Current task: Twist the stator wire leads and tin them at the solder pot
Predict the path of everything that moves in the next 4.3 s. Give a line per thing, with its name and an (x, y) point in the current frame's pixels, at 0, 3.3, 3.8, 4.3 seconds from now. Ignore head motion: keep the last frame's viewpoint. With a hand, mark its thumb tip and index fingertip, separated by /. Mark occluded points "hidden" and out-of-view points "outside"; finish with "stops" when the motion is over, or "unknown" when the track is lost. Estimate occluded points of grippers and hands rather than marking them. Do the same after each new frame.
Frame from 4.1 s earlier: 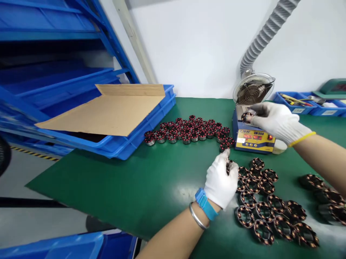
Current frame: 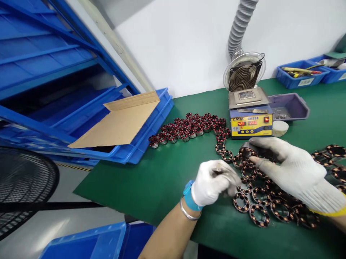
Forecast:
copper-wound ring stator: (247, 153) (218, 147) (242, 101) (248, 88)
left hand: (236, 173)/(238, 177) (222, 151)/(219, 138) (238, 160)/(223, 140) (245, 169)/(233, 146)
right hand: (250, 156)/(249, 142) (216, 143)/(219, 141) (240, 107)/(239, 97) (244, 94)/(243, 83)

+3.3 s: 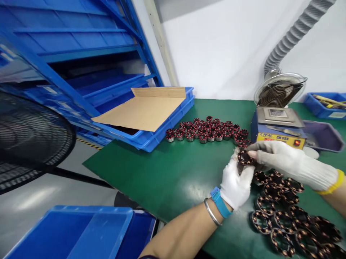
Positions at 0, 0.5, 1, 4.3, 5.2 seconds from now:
copper-wound ring stator: (245, 158) (274, 119) (280, 108) outside outside
copper-wound ring stator: hidden hidden hidden (258, 183) (274, 176)
left hand: (253, 165)/(250, 150) (268, 178)/(250, 153) (277, 189)/(262, 162) (266, 188)/(261, 173) (269, 189)/(269, 194)
right hand: (247, 154)/(244, 152) (275, 125)/(273, 114) (275, 112)/(276, 102) unknown

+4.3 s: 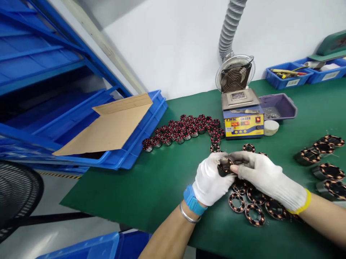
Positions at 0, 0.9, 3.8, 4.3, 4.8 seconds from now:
copper-wound ring stator: (225, 168) (236, 158) hidden (215, 147) (249, 84)
left hand: (233, 170)/(226, 158) (231, 172)/(232, 177) (226, 155)/(218, 143) (212, 153)/(217, 143) (223, 166)/(221, 156)

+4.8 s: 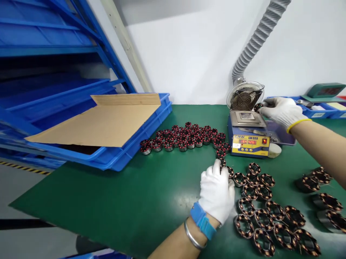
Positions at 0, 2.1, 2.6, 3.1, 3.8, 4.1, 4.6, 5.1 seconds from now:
copper-wound ring stator: (259, 108) (342, 187) hidden hidden hidden hidden hidden hidden
copper-wound ring stator: (229, 172) (225, 176) (233, 181) (249, 187) (242, 184) (245, 178) (249, 176) (248, 175)
left hand: (231, 183)/(228, 171) (227, 182)/(226, 180) (245, 188)/(237, 174) (262, 211)/(247, 169) (247, 191)/(242, 176) (247, 191)/(242, 191) (237, 180)/(237, 177) (258, 198)/(248, 189)
right hand: (259, 109)/(265, 105) (345, 186)/(343, 186) (248, 195)/(237, 168) unknown

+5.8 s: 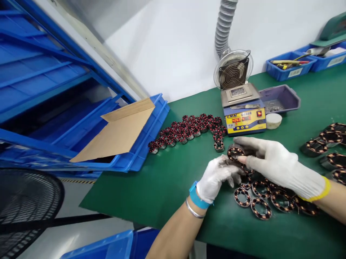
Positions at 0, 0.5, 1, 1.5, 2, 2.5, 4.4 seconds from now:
copper-wound ring stator: (236, 154) (236, 156) (236, 157) (240, 154) (237, 109) (235, 75) (227, 114)
left hand: (238, 170)/(236, 166) (215, 153)/(218, 158) (207, 156)/(213, 164) (213, 154)/(213, 169) (235, 175)/(236, 182) (256, 185)/(251, 177) (218, 151)/(210, 138)

